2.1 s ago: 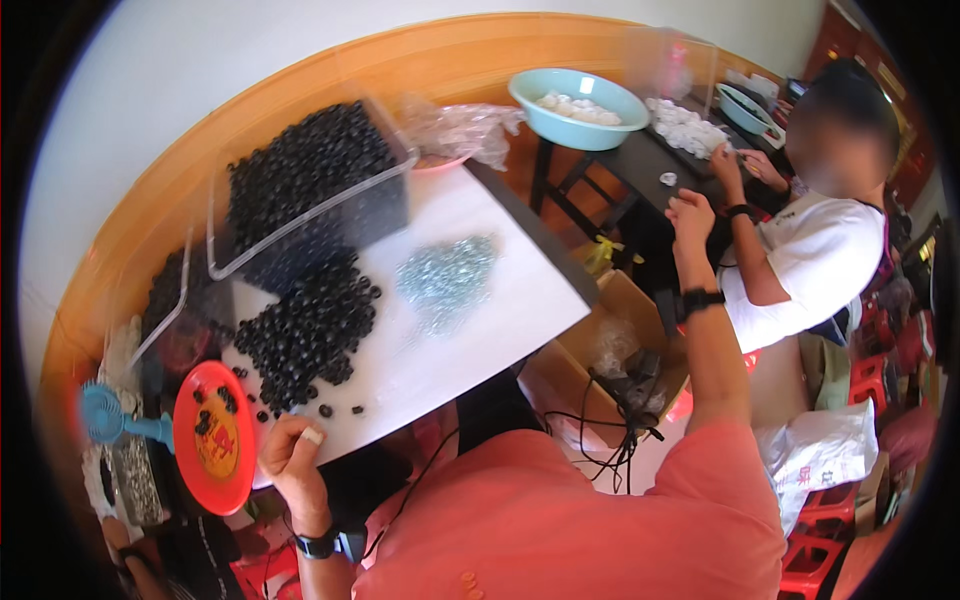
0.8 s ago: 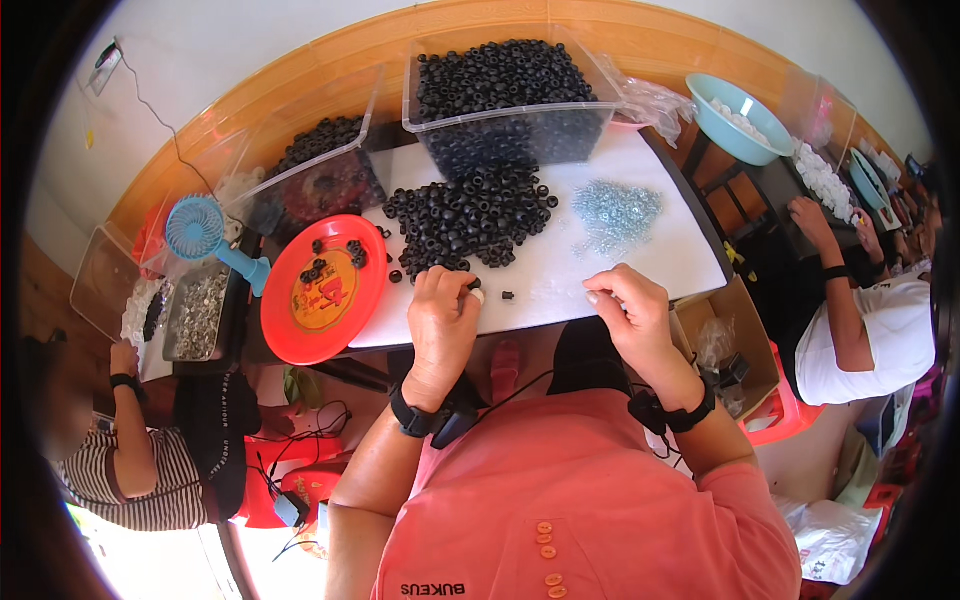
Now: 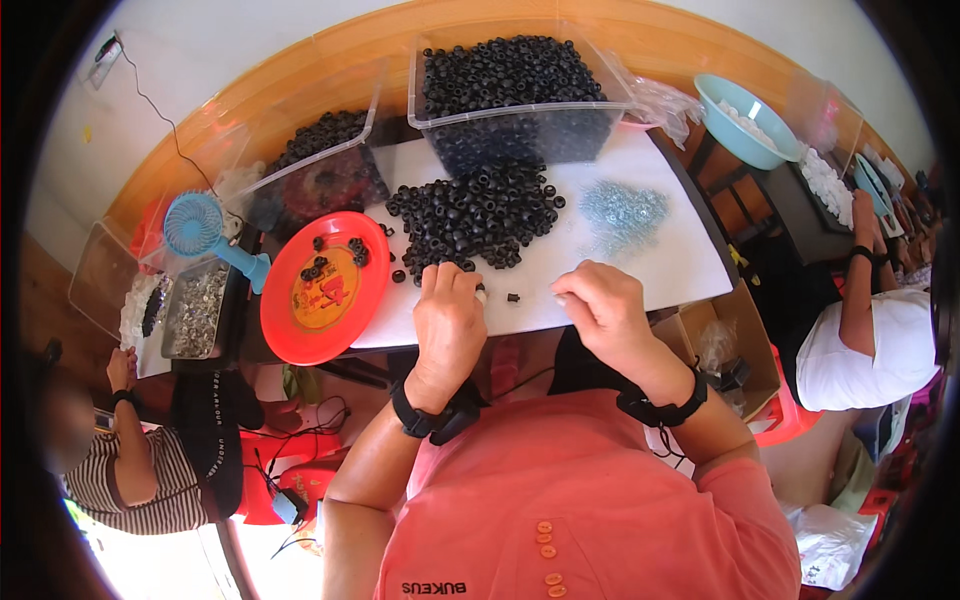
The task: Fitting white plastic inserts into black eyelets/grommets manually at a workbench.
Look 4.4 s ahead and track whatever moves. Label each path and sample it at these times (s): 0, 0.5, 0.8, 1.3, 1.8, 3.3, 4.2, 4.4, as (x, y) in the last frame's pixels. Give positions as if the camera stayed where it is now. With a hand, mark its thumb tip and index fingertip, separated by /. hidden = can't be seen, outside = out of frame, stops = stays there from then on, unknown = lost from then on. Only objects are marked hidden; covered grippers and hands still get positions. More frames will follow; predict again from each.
black round grommet: (480, 286) (472, 294) (470, 294) (486, 288) (498, 289) (497, 289) (498, 296) (499, 298)
small black insert: (513, 297) hidden hidden hidden (523, 270) (500, 274) (502, 288) (503, 291)
left hand: (466, 297)/(477, 280) (462, 298)/(473, 280) (463, 300)/(471, 282) (475, 293)/(489, 274) (489, 293)/(498, 276) (492, 294)/(498, 279) (495, 304)/(498, 292) (494, 304)/(497, 294)
right hand: (568, 292)/(564, 291) (522, 302)/(522, 298) (520, 307)/(521, 302) (537, 300)/(531, 295) (529, 276)/(534, 264) (508, 276)/(510, 268) (515, 290)/(509, 282) (514, 293)/(512, 288)

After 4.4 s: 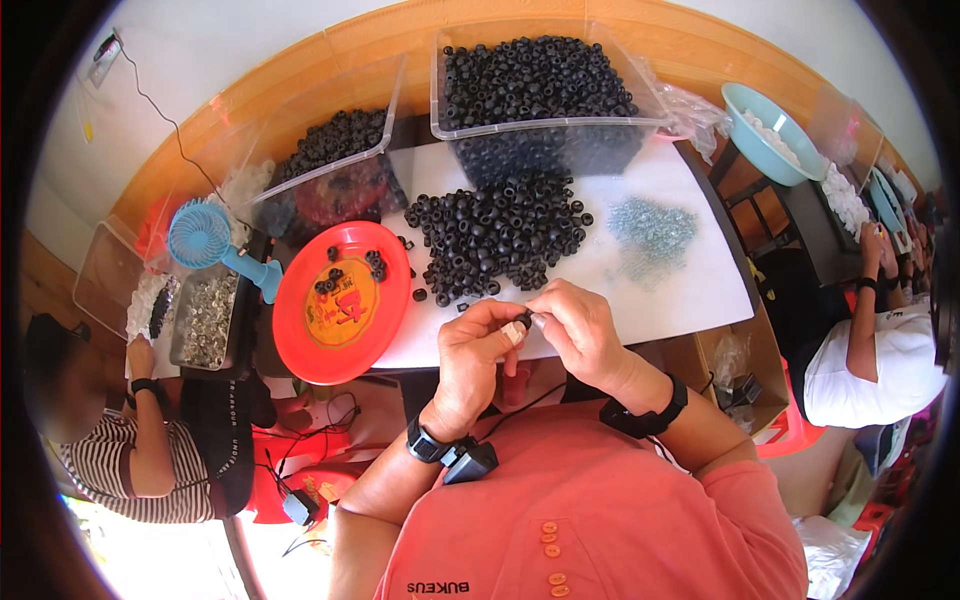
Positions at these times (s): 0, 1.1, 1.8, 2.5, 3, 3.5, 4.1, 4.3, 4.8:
black round grommet: (525, 319) (514, 316) (539, 317) (538, 330) (543, 335) hidden hidden hidden hidden
left hand: (519, 325)/(522, 314) (494, 317)/(499, 307) (525, 318)/(534, 311) (528, 336)/(538, 336) (537, 339)/(540, 345) (512, 356)/(529, 340) (525, 350)/(539, 331) (528, 341)/(537, 328) (537, 338)/(543, 327)
right hand: (541, 316)/(539, 311) (512, 324)/(522, 310) (527, 327)/(541, 311) (531, 336)/(541, 323) (520, 347)/(549, 325) (531, 353)/(535, 333) (539, 347)/(544, 334) (543, 335)/(545, 331) (551, 328)/(558, 326)

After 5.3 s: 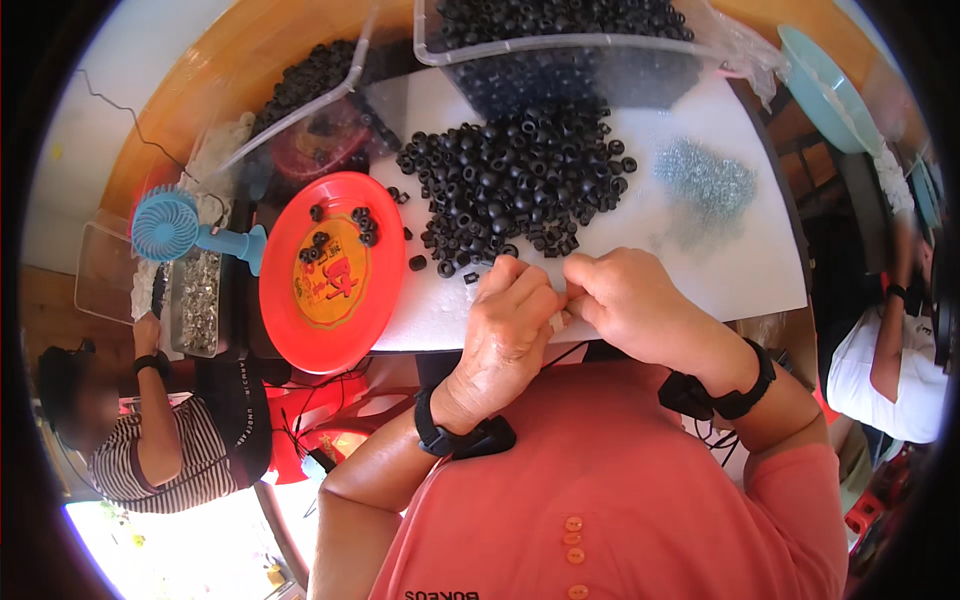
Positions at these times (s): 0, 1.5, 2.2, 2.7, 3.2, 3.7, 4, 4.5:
black round grommet: hidden hidden (565, 305) (461, 309) (359, 312) stops
left hand: (558, 313)/(563, 301) (549, 307)/(559, 304) (569, 315)/(570, 298) (429, 264)/(426, 233) (641, 305)/(659, 258) (592, 274)/(604, 250) (582, 255)/(599, 246) (611, 273)/(615, 255)
right hand: (576, 301)/(581, 295) (572, 304)/(576, 295) (590, 295)/(593, 293) (596, 316)/(599, 316) (711, 287)/(719, 286) (695, 288)/(700, 290) (683, 295)/(689, 297) (633, 261)/(638, 250)

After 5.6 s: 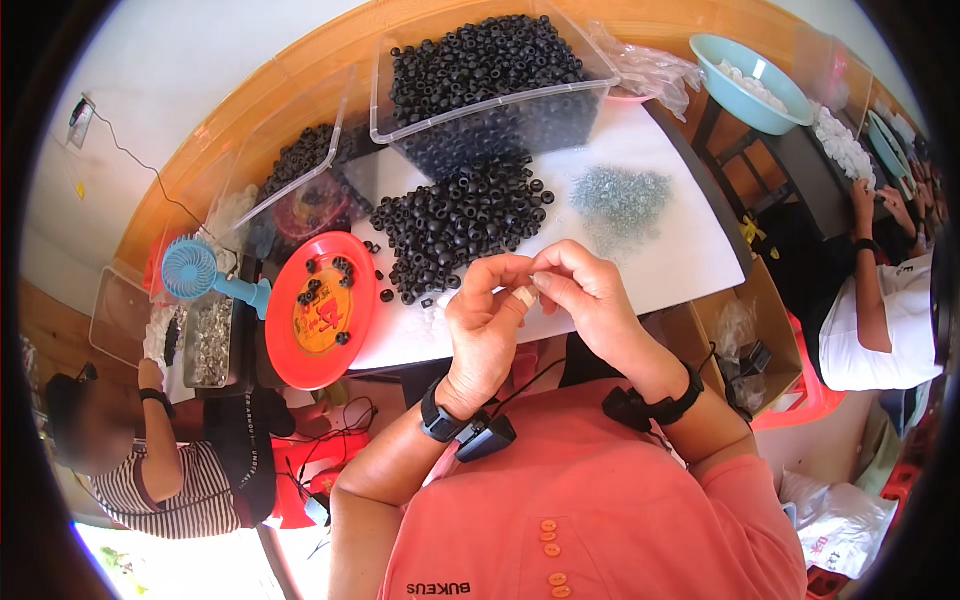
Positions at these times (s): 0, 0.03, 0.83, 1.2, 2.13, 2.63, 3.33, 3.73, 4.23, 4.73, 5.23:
small cluster of metal springs: (533, 285) (533, 285) (540, 275) (543, 273) (546, 275) (556, 272) (534, 292) (538, 296) (540, 297) stops
left hand: (531, 294)/(528, 265) (531, 295)/(527, 264) (540, 296)/(529, 259) (542, 298)/(537, 261) (540, 297)/(540, 268) (537, 294)/(534, 263) (527, 301)/(520, 270) (525, 296)/(522, 269) (463, 239)/(475, 228) (465, 239)/(472, 227) (455, 327)/(461, 310)
right hand: (538, 277)/(538, 275) (539, 276)/(538, 274) (555, 278)/(551, 265) (564, 281)/(553, 267) (563, 284)/(557, 267) (569, 281)/(561, 263) (549, 294)/(543, 286) (546, 298)/(544, 292) (551, 299)/(553, 293) stops

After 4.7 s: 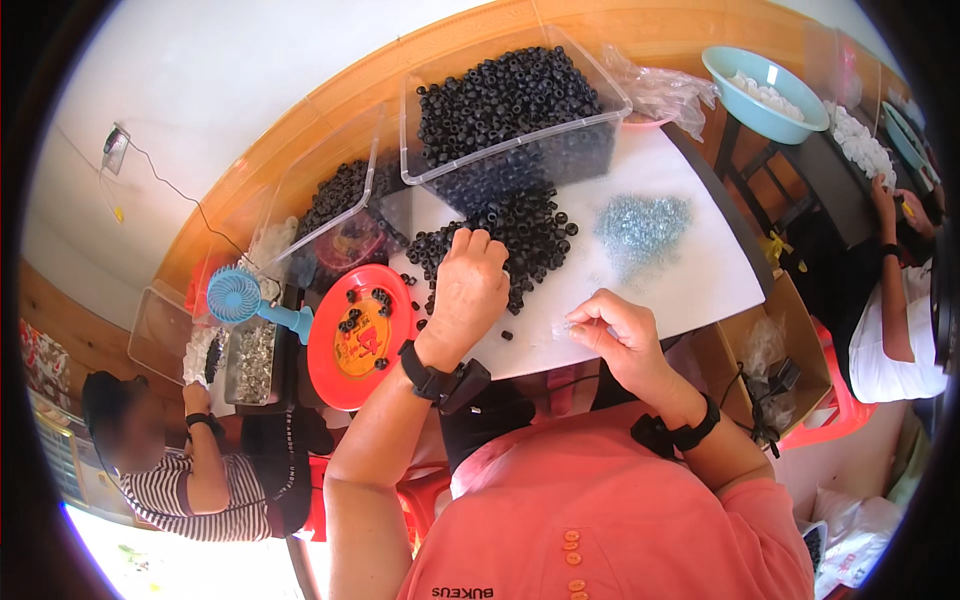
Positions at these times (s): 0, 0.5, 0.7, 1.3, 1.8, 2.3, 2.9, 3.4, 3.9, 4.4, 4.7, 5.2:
black round grommet: hidden (496, 344) (496, 338) (501, 338) (510, 337) (520, 347) (500, 344) (470, 338) (469, 343) (483, 297) (490, 299) (504, 331)
small cluster of metal springs: (567, 327) (569, 329) (570, 329) (569, 329) (562, 334) (521, 343) hidden hidden hidden hidden hidden hidden
left hand: (495, 270)/(501, 259) (487, 353)/(492, 337) (490, 359)/(489, 341) (493, 347)/(496, 334) (499, 345)/(502, 329) (511, 351)/(519, 337) (493, 343)/(506, 336) (456, 340)/(471, 324) (460, 348)/(473, 330) (473, 306)/(485, 287) (480, 305)/(488, 284) (497, 337)/(502, 319)
right hand: (574, 329)/(576, 323) (578, 330)/(577, 323) (579, 331)/(577, 324) (577, 333)/(579, 324) (571, 334)/(570, 326) (529, 340)/(531, 338) (509, 357)/(501, 344) (529, 320)/(525, 319) (530, 337)/(525, 332) (486, 372)/(487, 363) (489, 377)/(487, 369) (513, 322)/(515, 316)

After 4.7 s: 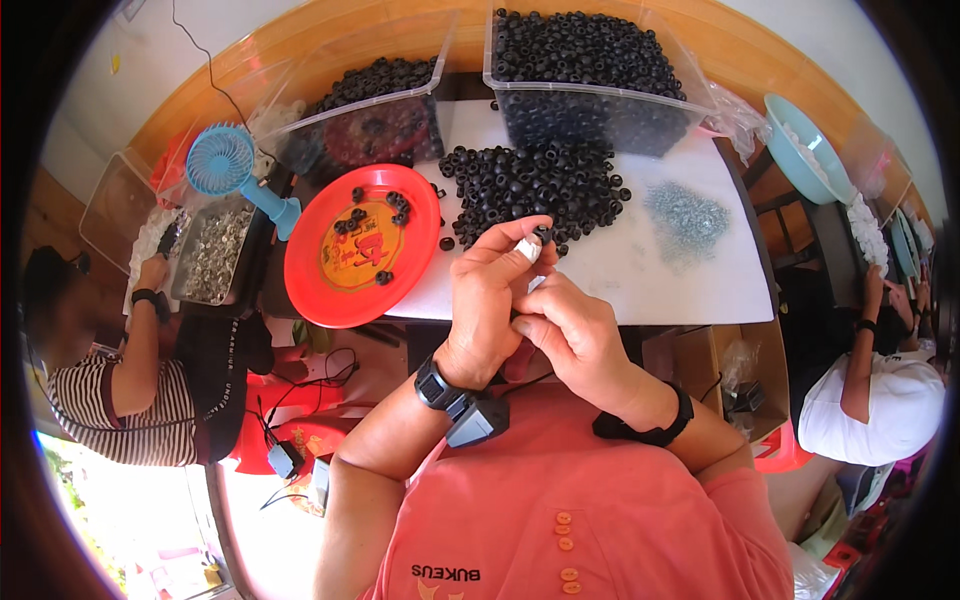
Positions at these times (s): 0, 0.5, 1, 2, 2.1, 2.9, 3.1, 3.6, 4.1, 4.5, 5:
black round grommet: (542, 234) (542, 273) (540, 271) (538, 276) (537, 277) (541, 283) (555, 283) (551, 285) (544, 285) (550, 287) (554, 312)
left hand: (530, 238)/(542, 218) (534, 277)/(542, 260) (535, 277)/(543, 260) (534, 281)/(541, 267) (534, 280)/(540, 268) (537, 290)/(540, 278) (548, 292)/(550, 280) (550, 290)/(551, 280) (535, 285)/(542, 275) (538, 287)/(547, 283) (546, 308)/(553, 314)
right hand: (521, 319)/(525, 309) (566, 265)/(570, 259) (561, 261)/(564, 258) (550, 268)/(549, 269) (548, 268)/(548, 268) (561, 280)/(565, 276) (573, 279)/(571, 277) (574, 286)/(567, 278) (558, 296)/(559, 284) (548, 297)/(566, 289) (547, 322)/(569, 309)

